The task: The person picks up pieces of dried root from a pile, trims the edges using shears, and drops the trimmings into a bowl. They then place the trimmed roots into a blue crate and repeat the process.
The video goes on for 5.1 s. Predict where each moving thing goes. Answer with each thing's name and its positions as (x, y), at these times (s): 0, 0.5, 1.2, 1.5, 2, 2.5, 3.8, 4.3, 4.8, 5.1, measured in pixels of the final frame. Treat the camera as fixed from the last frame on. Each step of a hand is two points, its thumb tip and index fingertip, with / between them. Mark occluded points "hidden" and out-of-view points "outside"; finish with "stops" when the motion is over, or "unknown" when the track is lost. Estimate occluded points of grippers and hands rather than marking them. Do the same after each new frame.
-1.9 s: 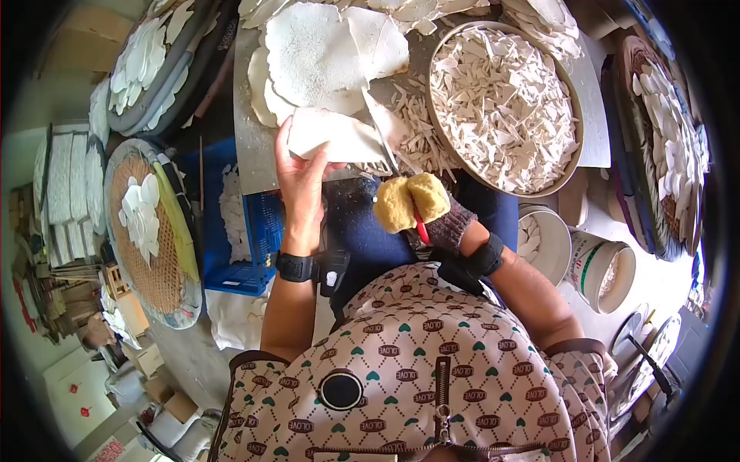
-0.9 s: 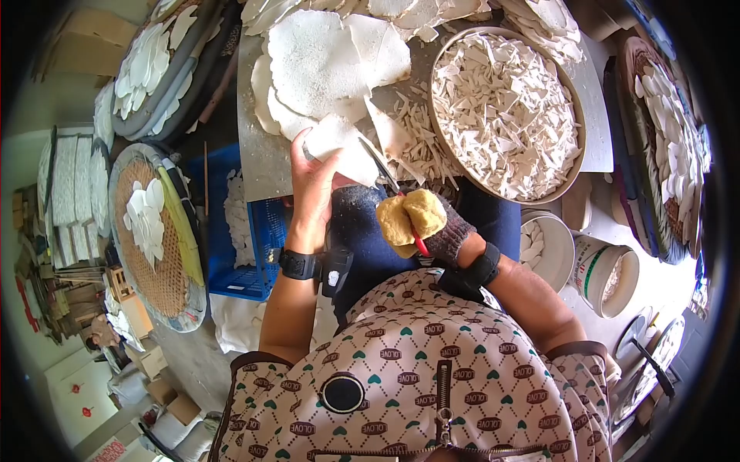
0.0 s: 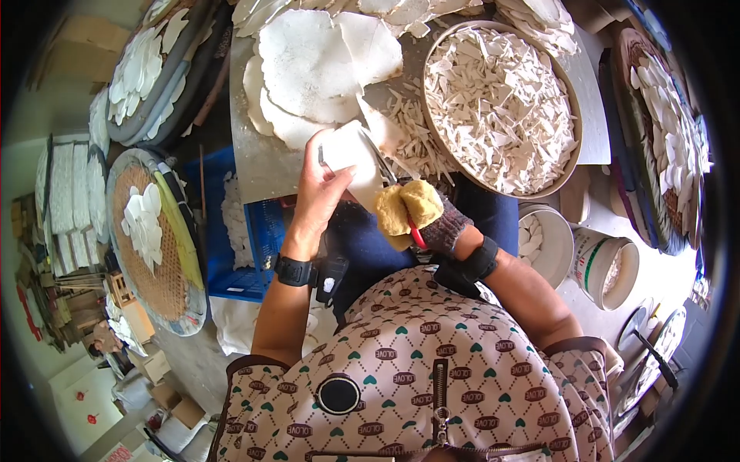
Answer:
shears with yellow padded red handles: (399, 191) (399, 186) (398, 200) (388, 210) (391, 227) (393, 264) (557, 271) (570, 341) (578, 326) (562, 323)
oblong white root slice: (353, 162) (361, 176) (327, 172) (326, 183) hidden hidden hidden hidden hidden hidden
pointed root offcut: (382, 128) (382, 128) (382, 128) (382, 128) (382, 128) (358, 133) hidden hidden hidden hidden
left hand: (354, 167)/(333, 131) (357, 179)/(344, 137) (318, 180)/(321, 155) (316, 192)/(319, 166) (177, 212)/(178, 199) (351, 141)/(355, 141) (317, 269)/(320, 255) (425, 220)/(430, 187) (408, 251)/(423, 240) (505, 271)/(518, 247)
right hand: (388, 219)/(385, 209) (390, 214)/(383, 206) (398, 221)/(393, 212) (392, 221)/(379, 220) (393, 251)/(385, 234) (393, 285)/(384, 261) (535, 295)/(536, 270) (560, 353)/(546, 335) (558, 341)/(546, 320) (561, 333)/(533, 316)

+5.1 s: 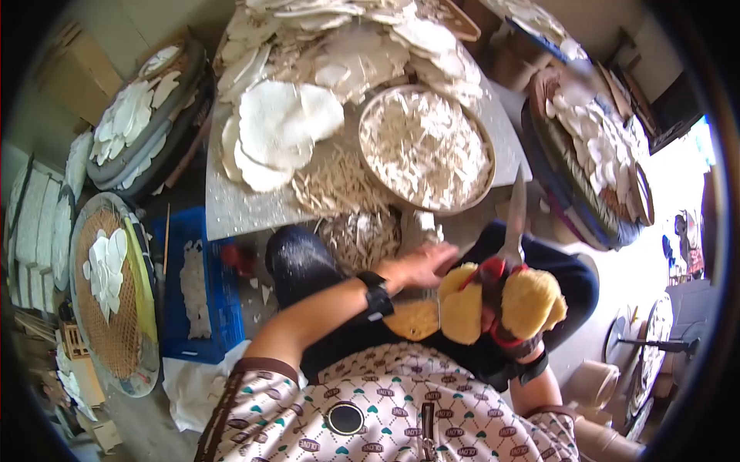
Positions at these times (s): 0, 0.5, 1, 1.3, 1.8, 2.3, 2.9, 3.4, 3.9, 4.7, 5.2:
shears with yellow padded red handles: (506, 271) (509, 279) (458, 202) (415, 180) (362, 164) (407, 197) (380, 222) (371, 226) (363, 221) (369, 214) (366, 213)
small round root slice: (331, 76) (331, 76) (331, 76) (331, 76) (332, 74) (332, 114) (339, 185) (329, 187) (322, 191) (332, 194) (331, 186)
left hand: (449, 279)/(456, 255) (449, 293)/(449, 281) (383, 267)/(402, 253) (303, 128)/(310, 119) (326, 82)/(309, 74) (325, 112)/(326, 104) (343, 185)/(327, 169) (332, 185)/(324, 168) (323, 187)/(314, 172) (330, 192)/(323, 172) (328, 181)/(322, 170)
right hand: (508, 278)/(477, 280) (509, 292)/(492, 297) (440, 230)/(439, 216) (400, 210)/(396, 198) (366, 171)/(356, 174) (403, 213)/(392, 205) (374, 238)/(364, 234) (365, 247)/(360, 238) (358, 228)/(349, 239) (362, 224)/(353, 231) (358, 228)/(350, 232)

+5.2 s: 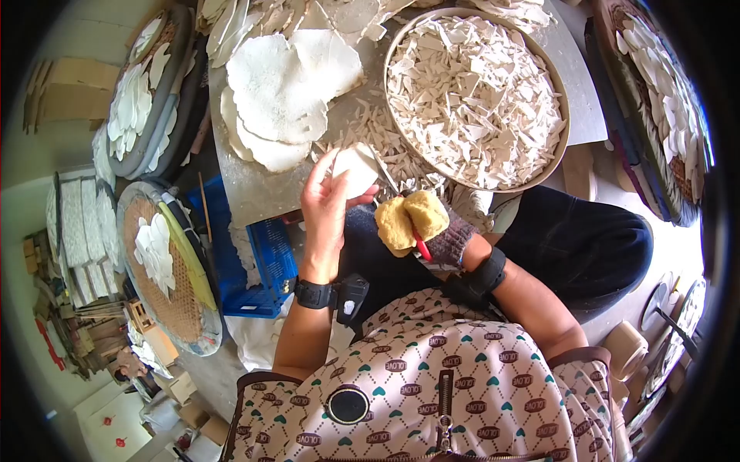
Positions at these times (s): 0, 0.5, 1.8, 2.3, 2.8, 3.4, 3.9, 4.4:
shears with yellow padded red handles: (402, 203) (404, 205) (401, 209) (399, 210) (400, 211) (407, 206) (392, 214) (389, 228)
small round root slice: (354, 171) (356, 177) (357, 174) (353, 181) (339, 182) (319, 198) (331, 192) (312, 203)
left hand: (348, 171)/(340, 149) (351, 174)/(345, 157) (353, 172)/(347, 150) (352, 175)/(349, 156) (338, 177)/(342, 161) (332, 191)/(318, 170) (337, 188)/(330, 166) (315, 201)/(312, 183)
right hand: (392, 226)/(383, 227) (395, 218)/(382, 224) (389, 238)/(384, 228) (390, 224)/(379, 223) (395, 232)/(389, 224) (418, 215)/(401, 209) (388, 234)/(375, 230) (384, 246)/(377, 242)

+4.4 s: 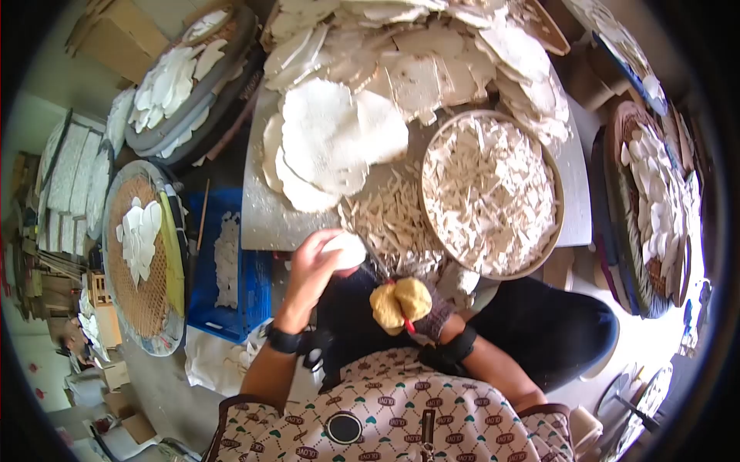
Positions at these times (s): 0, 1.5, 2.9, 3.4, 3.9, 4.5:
shears with yellow padded red handles: (393, 289) (394, 279) (399, 283) (408, 280) (412, 290) (409, 290)
brown-spotted root slice: hidden (354, 44) (337, 171) (342, 204) (368, 216) (363, 213)
left hand: (341, 250)/(340, 233) (315, 41)/(310, 31) (319, 180)/(310, 157) (323, 214)/(311, 191) (352, 232)/(341, 202) (347, 229)/(345, 203)
right hand: (386, 303)/(379, 298) (392, 291)/(382, 288) (392, 310)/(387, 289) (403, 301)/(393, 288) (418, 301)/(403, 289) (410, 306)/(398, 295)

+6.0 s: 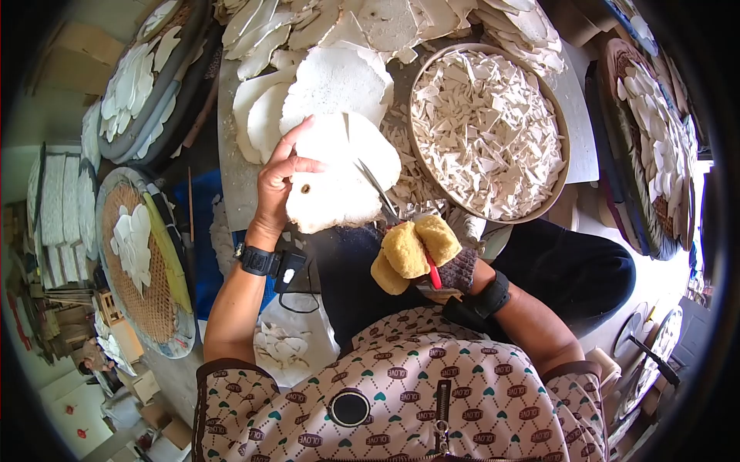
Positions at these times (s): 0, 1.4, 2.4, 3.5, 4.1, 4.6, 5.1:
shears with yellow padded red handles: (402, 231) (403, 253) (429, 233) (418, 241) (419, 237) (414, 232) (416, 227)
brown-spotted root slice: (333, 173) (248, 152) (249, 161) stops
narrow oval root piece: (376, 151) (382, 142) (389, 210) (368, 183) (377, 197) (370, 197) (378, 202)
left hand: (327, 179)/(328, 172) (253, 176)/(236, 160) (378, 215)/(371, 189) (362, 181)/(345, 154) (374, 193)/(361, 167) (367, 196)/(353, 165) (375, 204)/(359, 175)
right hand: (405, 275)/(387, 239) (406, 283)/(390, 261) (424, 254)/(417, 240) (411, 255)/(397, 252) (409, 252)/(401, 250) (405, 254)/(398, 249) (404, 260)/(398, 242)

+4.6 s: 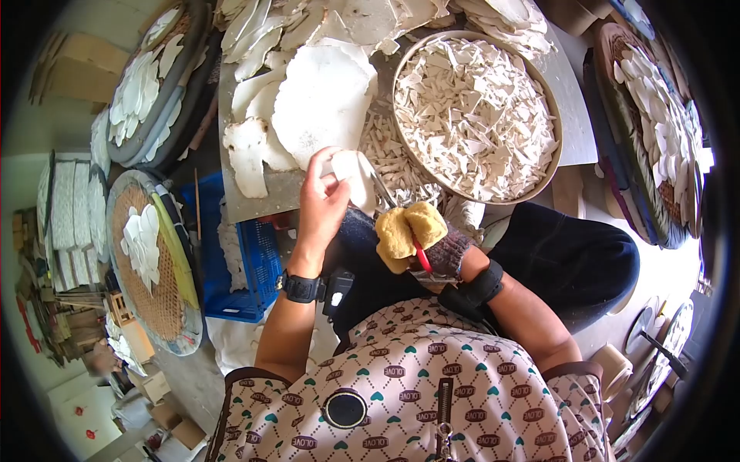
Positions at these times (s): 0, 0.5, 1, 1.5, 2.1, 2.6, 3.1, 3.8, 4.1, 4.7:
shears with yellow padded red handles: (400, 215) (402, 210) (403, 216) (409, 213) (402, 226) (408, 222) (411, 226) (410, 228) stops
narrow oval root piece: (354, 180) (361, 184) (353, 184) (356, 178) (349, 176) (338, 177) (304, 220) (244, 273) hidden hidden
left hand: (352, 180)/(338, 152) (358, 186)/(344, 160) (351, 187)/(350, 160) (347, 180)/(334, 159) (341, 175)/(326, 158) (329, 184)/(327, 174) (310, 227)/(306, 217) (255, 280)/(246, 270) (216, 226)/(215, 215) (250, 181)/(228, 177)
right hand: (392, 236)/(386, 233) (392, 243)/(386, 226) (394, 238)/(388, 227) (404, 219)/(389, 229) (398, 243)/(390, 238) (405, 245)/(395, 234) (412, 252)/(400, 238) (408, 261)/(399, 245) (404, 251)/(395, 241) (412, 247)/(396, 236)

